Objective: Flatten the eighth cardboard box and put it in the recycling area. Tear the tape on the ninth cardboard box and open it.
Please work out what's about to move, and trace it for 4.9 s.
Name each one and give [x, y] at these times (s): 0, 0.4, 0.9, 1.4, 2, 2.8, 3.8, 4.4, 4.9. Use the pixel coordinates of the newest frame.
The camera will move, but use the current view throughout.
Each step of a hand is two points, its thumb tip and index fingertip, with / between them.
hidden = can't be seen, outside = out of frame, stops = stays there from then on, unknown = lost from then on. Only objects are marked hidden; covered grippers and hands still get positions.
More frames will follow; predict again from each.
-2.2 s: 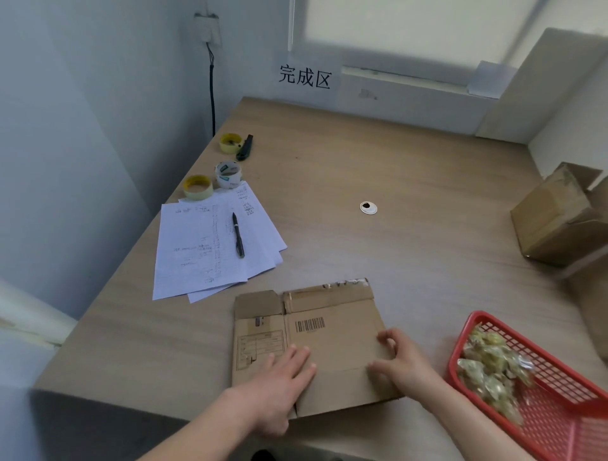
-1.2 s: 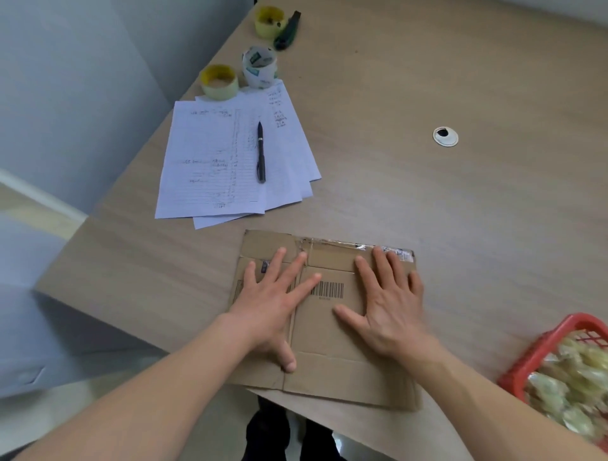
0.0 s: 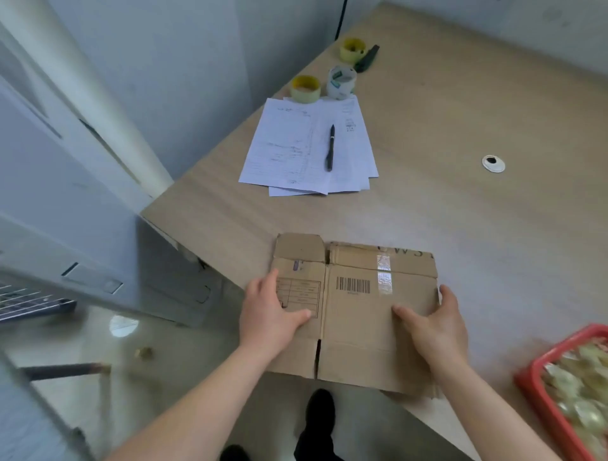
flattened cardboard box with barcode: [350, 314] outside outside hidden hidden outside hidden hidden hidden
left hand: [312, 308]/[275, 265] [145, 391]/[90, 343] outside outside outside outside outside [380, 270]/[380, 233] [516, 242]/[517, 215]
right hand: [395, 304]/[436, 284] [253, 337]/[286, 290] [19, 440]/[63, 358] outside outside outside [40, 379]/[56, 395] [495, 310]/[506, 351] outside

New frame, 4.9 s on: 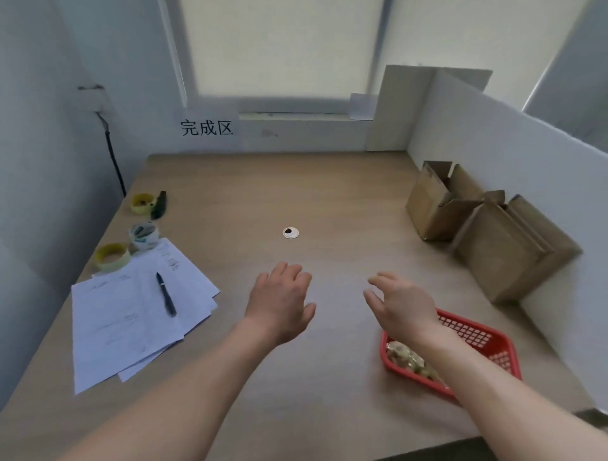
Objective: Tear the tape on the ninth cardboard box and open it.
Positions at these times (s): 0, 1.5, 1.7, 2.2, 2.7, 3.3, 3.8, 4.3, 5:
taped brown cardboard box: [443, 202] [343, 237] [324, 286] [284, 284] [286, 295] [283, 297] [280, 300] [278, 299] [300, 300]
left hand: [313, 299]/[305, 281] [313, 245]/[288, 228] [286, 290]/[263, 272] [265, 280]/[264, 243] [299, 292]/[289, 271] [293, 295]/[285, 275] [290, 294]/[282, 277] [289, 292]/[281, 275] [293, 300]/[294, 275]
right hand: [369, 287]/[370, 280] [373, 217]/[371, 233] [338, 267]/[346, 260] [318, 283]/[312, 291] [311, 296]/[335, 309] [319, 287]/[320, 302] [327, 289]/[332, 303] [320, 299]/[320, 292] [341, 301]/[347, 299]

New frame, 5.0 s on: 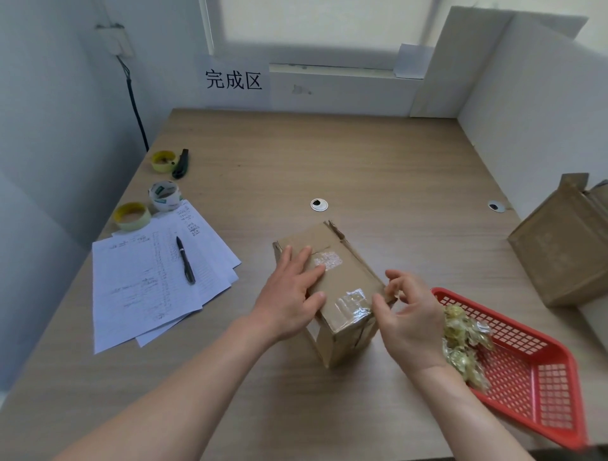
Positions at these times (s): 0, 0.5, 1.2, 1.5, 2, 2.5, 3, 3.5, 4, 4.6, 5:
taped brown cardboard box: [333, 293] [336, 290] [337, 291] [336, 292] [338, 293] [344, 295] [294, 355] [288, 347] [289, 348] [299, 358] [294, 355]
left hand: [321, 287]/[323, 258] [325, 284]/[329, 260] [329, 285]/[333, 260] [328, 287]/[332, 262] [327, 288]/[333, 262] [329, 290]/[339, 264] [331, 350]/[327, 282] [325, 344]/[327, 288] [326, 333]/[327, 283] [343, 345]/[319, 285] [332, 361]/[315, 290]
right hand: [379, 296]/[387, 296] [375, 312]/[373, 308] [350, 330]/[354, 299] [343, 334]/[344, 333] [332, 329]/[337, 335] [330, 325]/[339, 327] [350, 295]/[354, 300] [359, 332]/[361, 333] [348, 314]/[378, 287] [342, 284]/[343, 290] [328, 277]/[327, 271]

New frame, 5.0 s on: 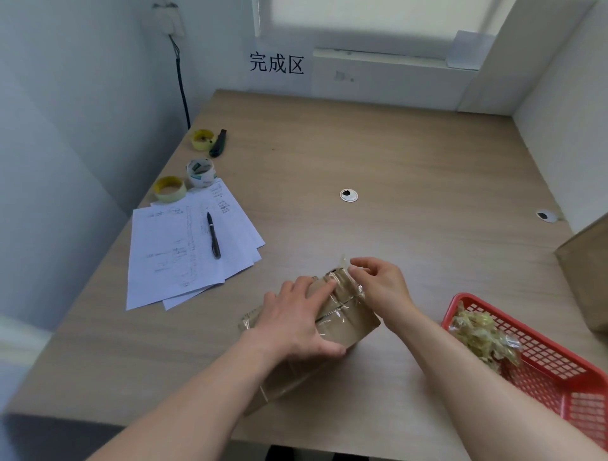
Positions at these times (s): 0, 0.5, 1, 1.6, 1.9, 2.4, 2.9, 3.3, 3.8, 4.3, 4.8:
taped brown cardboard box: [306, 337] [307, 334] [307, 331] [307, 336] [305, 327] [298, 323] [299, 321] [300, 324] [303, 323] [302, 325] [332, 251]
left hand: [344, 349]/[334, 278] [343, 350]/[333, 278] [343, 349]/[332, 277] [341, 345]/[329, 273] [330, 343]/[332, 273] [317, 346]/[330, 276] [313, 345]/[333, 286] [312, 349]/[334, 288] [316, 350]/[335, 289] [332, 345]/[335, 280] [332, 257]/[328, 223]
right hand: [349, 266]/[349, 261] [341, 259]/[339, 260] [338, 265]/[336, 262] [362, 295]/[362, 276] [373, 320]/[358, 296] [350, 299]/[351, 303] [343, 285]/[347, 295] [354, 310]/[348, 303] [344, 283]/[353, 286] [361, 316]/[360, 310] [389, 226]/[384, 227]

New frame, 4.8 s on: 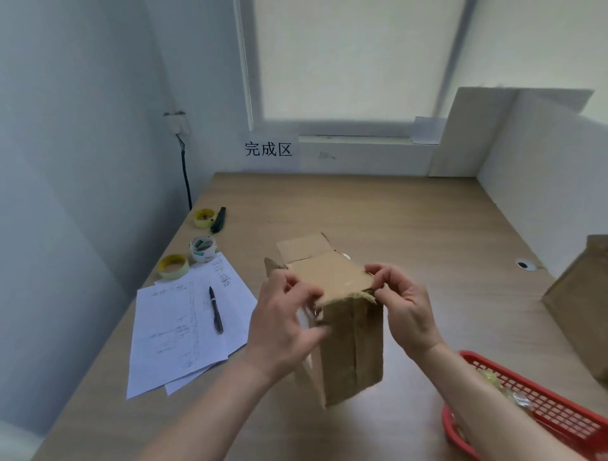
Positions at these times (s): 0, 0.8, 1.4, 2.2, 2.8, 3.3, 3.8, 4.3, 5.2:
taped brown cardboard box: [331, 321] [301, 320] [279, 309] [335, 319] [328, 313] [331, 305] [339, 305] [350, 311] [302, 331]
left hand: [331, 327]/[325, 295] [326, 331]/[319, 341] [315, 287]/[295, 274] [309, 341]/[300, 333] [305, 331]/[296, 320] [307, 320]/[301, 311] [314, 315]/[310, 304] [331, 295]/[330, 288] [306, 313]/[303, 291]
right hand: [379, 294]/[374, 295] [344, 296]/[346, 326] [332, 298]/[325, 306] [320, 338]/[338, 352] [317, 340]/[318, 347] [309, 332]/[322, 343] [325, 327]/[327, 337] [333, 310]/[349, 317] [307, 318]/[309, 325]

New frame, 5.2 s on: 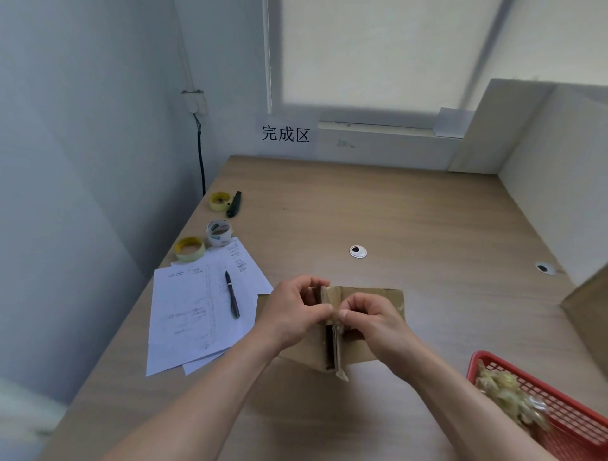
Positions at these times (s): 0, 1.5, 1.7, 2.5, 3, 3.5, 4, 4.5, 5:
taped brown cardboard box: [331, 326] [333, 336] [333, 342] [325, 347] [331, 357] [329, 359] [332, 362] [329, 366] [325, 369]
left hand: [334, 308]/[332, 286] [367, 387]/[370, 292] [367, 395]/[373, 302] [352, 399]/[374, 313] [361, 414]/[381, 350] [364, 417]/[381, 350] [366, 422]/[386, 359] [362, 425]/[384, 368] [343, 429]/[377, 377]
right hand: [336, 313]/[340, 321] [388, 314]/[388, 316] [389, 319]/[393, 327] [371, 324]/[367, 324] [391, 345]/[386, 345] [379, 341]/[386, 349] [390, 346]/[395, 356] [393, 347]/[381, 351] [379, 345]/[385, 356]

